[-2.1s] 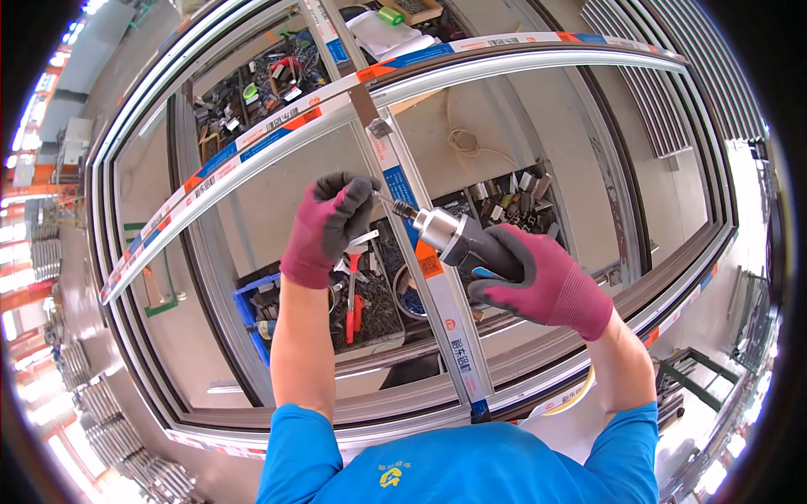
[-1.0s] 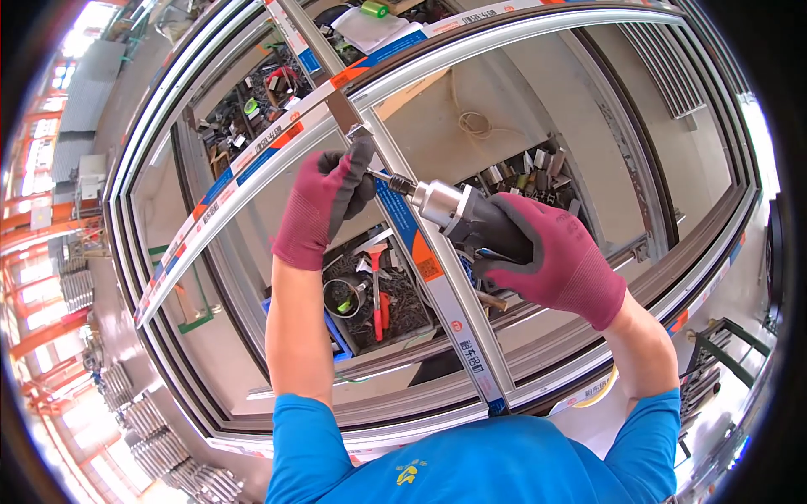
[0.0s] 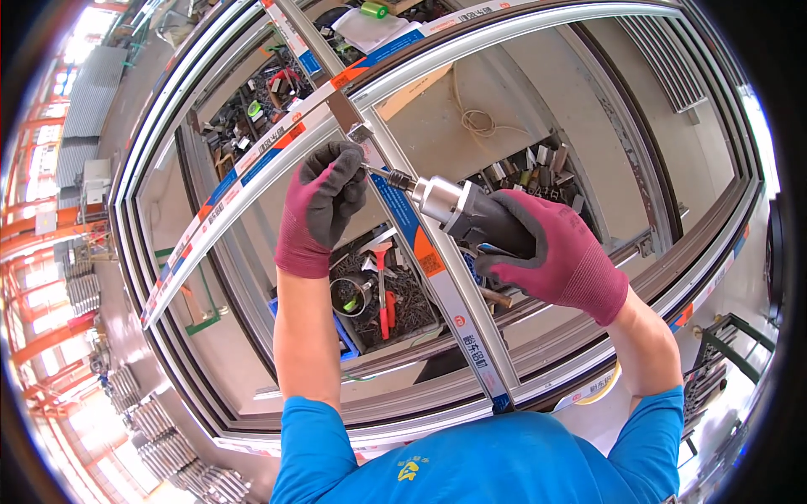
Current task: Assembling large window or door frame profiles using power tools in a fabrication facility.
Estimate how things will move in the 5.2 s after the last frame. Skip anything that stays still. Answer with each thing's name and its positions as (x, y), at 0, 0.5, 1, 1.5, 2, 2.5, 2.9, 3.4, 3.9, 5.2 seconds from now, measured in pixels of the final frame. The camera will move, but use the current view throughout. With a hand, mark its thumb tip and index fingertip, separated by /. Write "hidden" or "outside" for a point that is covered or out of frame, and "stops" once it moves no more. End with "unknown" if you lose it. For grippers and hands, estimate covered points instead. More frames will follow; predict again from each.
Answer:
pneumatic screwdriver: (468, 212) (469, 224) (434, 152) (421, 151) (412, 145) (406, 137) (447, 175) (444, 223) (449, 224) (417, 147)
left hand: (348, 152)/(356, 153) (368, 176)/(363, 179) (389, 156)/(371, 185) (388, 161)/(375, 185) (389, 156)/(375, 183) (387, 154)/(378, 183) (325, 174)/(327, 149) (334, 169)/(335, 149) (354, 168)/(356, 149) (374, 165)/(369, 164)
right hand: (491, 271)/(498, 203) (494, 275)/(499, 210) (445, 191)/(460, 179) (427, 185)/(446, 171) (417, 176)/(439, 172) (408, 167)/(433, 165) (463, 211)/(467, 203) (479, 277)/(479, 245) (479, 274)/(482, 231) (416, 171)/(439, 177)

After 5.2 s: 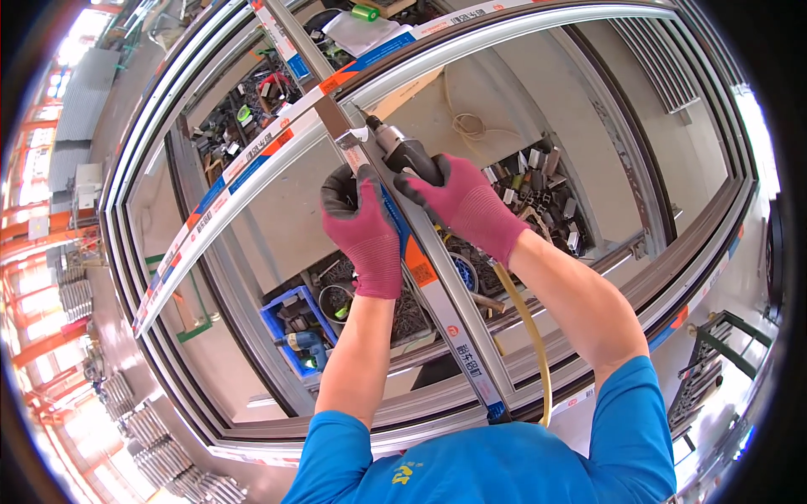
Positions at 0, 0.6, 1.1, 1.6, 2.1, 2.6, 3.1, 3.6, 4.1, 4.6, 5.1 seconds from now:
pneumatic screwdriver: (406, 154) (398, 146) (570, 276) (588, 449) (499, 391) (416, 331) (413, 320) stops
long aluminium glazing bead: hidden hidden (358, 449) (358, 449) (363, 456) (357, 453) (338, 452) (316, 448) (321, 433) (296, 434) (284, 432)
long aluminium glazing bead: (212, 212) (212, 212) (212, 212) (212, 212) (212, 212) (212, 212) (212, 212) (212, 212) (187, 251) (200, 273) (294, 402)
left hand: (363, 173)/(358, 172) (364, 174)/(358, 172) (330, 282)/(329, 276) (366, 319)/(369, 304) (410, 452)/(390, 418) (400, 440)/(387, 428) (409, 428)/(397, 417) (392, 428)/(367, 415) (366, 424)/(349, 414) (338, 412)/(322, 396) (334, 404)/(317, 385)
right hand: (406, 179)/(429, 184) (395, 173)/(422, 176) (590, 315)/(594, 273) (590, 460)/(597, 445) (506, 386)/(497, 380) (440, 350)/(433, 352) (437, 456)/(433, 447) (327, 320)/(309, 286) (244, 199)/(215, 173) (271, 220)/(252, 211) (403, 425)/(366, 382)

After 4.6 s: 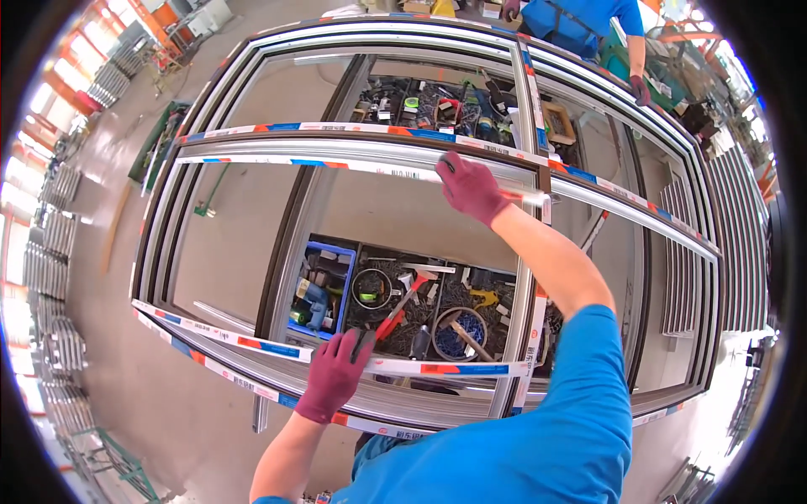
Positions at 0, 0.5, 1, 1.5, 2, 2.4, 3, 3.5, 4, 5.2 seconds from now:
large four-pane window frame: (542, 163) (542, 163) (542, 163) (542, 163) (542, 163) (542, 163) (542, 163) (542, 163) (542, 163) (478, 185)
long aluminium glazing bead: (315, 357) (320, 345) (442, 348) (467, 408) (439, 412) (419, 355) (421, 262) (431, 247) (424, 244) (341, 288)
long aluminium glazing bead: (353, 165) (331, 326) (461, 332) (478, 403) (445, 410) (432, 347) (432, 254) (440, 244) (433, 241) (350, 282)
left hand: (358, 364)/(369, 339) (364, 355)/(377, 327) (536, 451)/(552, 446) (506, 428)/(511, 426) (498, 401)/(503, 397) (414, 368)/(422, 350) (326, 388)/(310, 371) (323, 389)/(309, 376) (318, 389)/(307, 377) (307, 368)/(293, 351)
right hand: (447, 191)/(441, 173) (448, 395)/(441, 345) outside/(585, 485) outside outside/(516, 474) (463, 347)/(467, 346) (433, 257)/(436, 257) (438, 250)/(452, 248) (435, 253)/(457, 258) (459, 398)/(465, 386)

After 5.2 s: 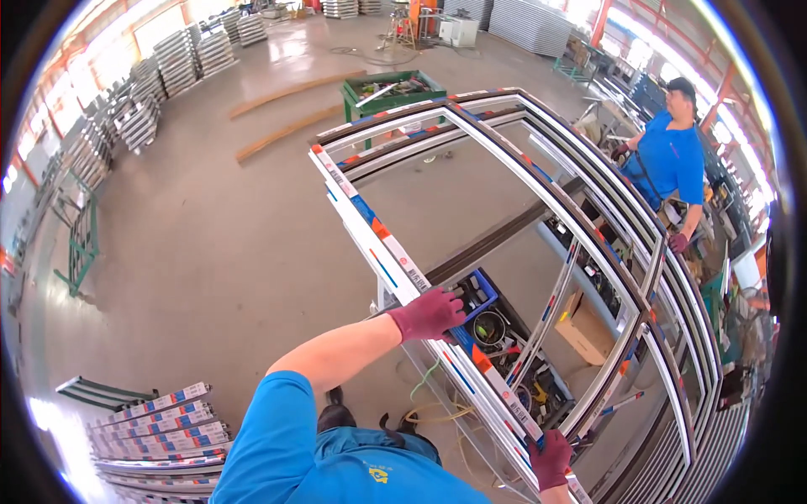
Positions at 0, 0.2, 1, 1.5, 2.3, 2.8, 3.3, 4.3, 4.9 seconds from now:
large four-pane window frame: (647, 315) (626, 294) (506, 151) (422, 90) (351, 47) (317, 30) (303, 31) stops
left hand: (450, 341)/(454, 319) (444, 312)/(449, 292) (224, 277)/(220, 271) (223, 281)/(225, 283) (204, 110)/(202, 113) (205, 115)/(203, 121) (212, 78)/(211, 81) (243, 61)/(250, 55) (246, 61)/(249, 60)
right hand: (529, 446)/(543, 438) (527, 412)/(539, 407) (410, 199)/(422, 193) (336, 128)/(346, 128) (288, 77)/(293, 76) (260, 60)/(265, 58) (249, 58)/(253, 58) (250, 66)/(254, 65) (251, 70)/(254, 69)

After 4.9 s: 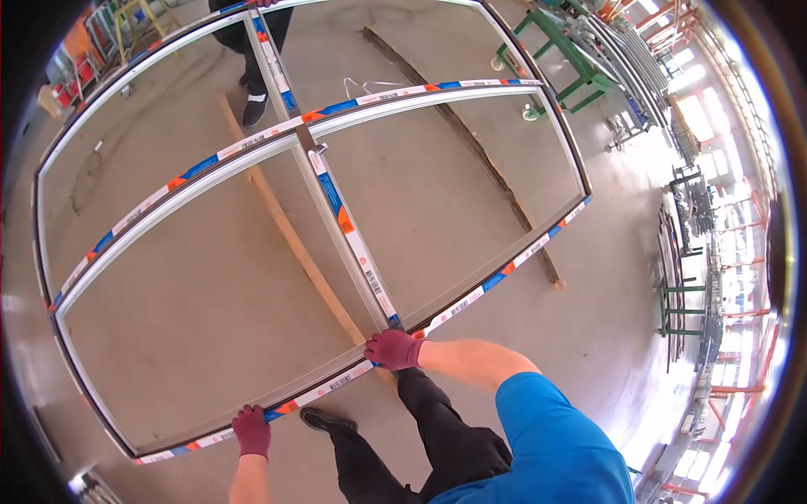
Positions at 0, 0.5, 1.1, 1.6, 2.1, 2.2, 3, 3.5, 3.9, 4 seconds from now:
large four-pane window frame: (301, 123) (302, 127) (302, 131) (275, 143) (287, 143) (280, 148) (289, 134) stops
light wooden plank: (300, 249) (300, 249) (280, 261) (230, 316) (229, 322) (221, 327) (195, 242) stops
left hand: (264, 423)/(256, 413) (272, 421)/(270, 418) (273, 426)/(271, 419) (271, 432)/(270, 420) (269, 427)/(267, 420) (268, 425)/(266, 420) outside/(269, 503) outside (495, 420)/(468, 397) (507, 403)/(480, 381)
right hand: (378, 366)/(372, 355) (387, 357)/(376, 347) (333, 403)/(341, 385) (300, 445)/(312, 423) (293, 432)/(297, 412) (288, 428)/(291, 411) (366, 503)/(375, 481) (514, 473)/(514, 458) (607, 417)/(601, 417) (603, 422)/(598, 423)

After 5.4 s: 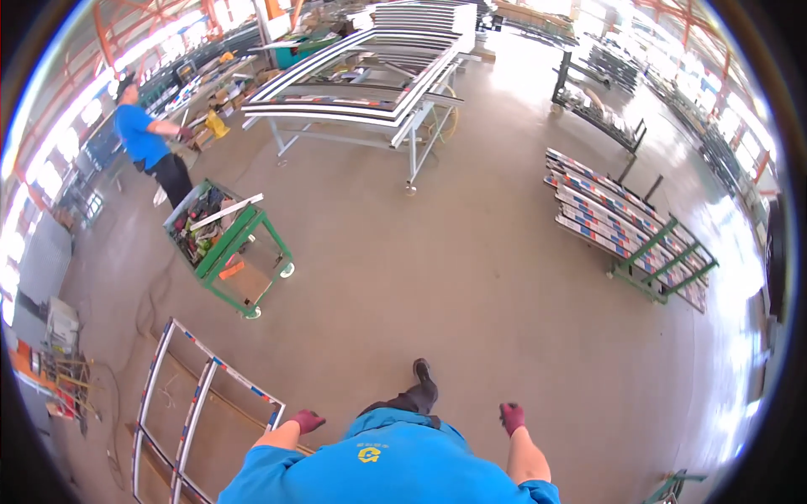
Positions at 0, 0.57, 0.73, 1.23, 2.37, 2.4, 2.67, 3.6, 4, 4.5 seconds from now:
short aluminium glazing bead: (227, 210) (227, 210) (227, 210) (227, 210) (301, 134) (311, 130) (343, 133) (364, 154) (361, 156) (350, 165)
left hand: (327, 420)/(320, 420) (358, 293)/(352, 289) (323, 273)/(316, 271) (237, 231)/(236, 236) (288, 118)/(292, 119) (291, 117)/(294, 116) (305, 104)/(306, 97) (317, 119)/(315, 119) (310, 121)/(313, 116) (297, 130)/(305, 119)
right hand: (501, 408)/(502, 410) (486, 349)/(489, 352) (460, 296)/(465, 300) (350, 196)/(354, 194) (309, 116)/(315, 112) (316, 114)/(322, 111) (347, 118)/(354, 116) (349, 135)/(360, 127) (349, 134)/(360, 127) (343, 130)/(353, 124)

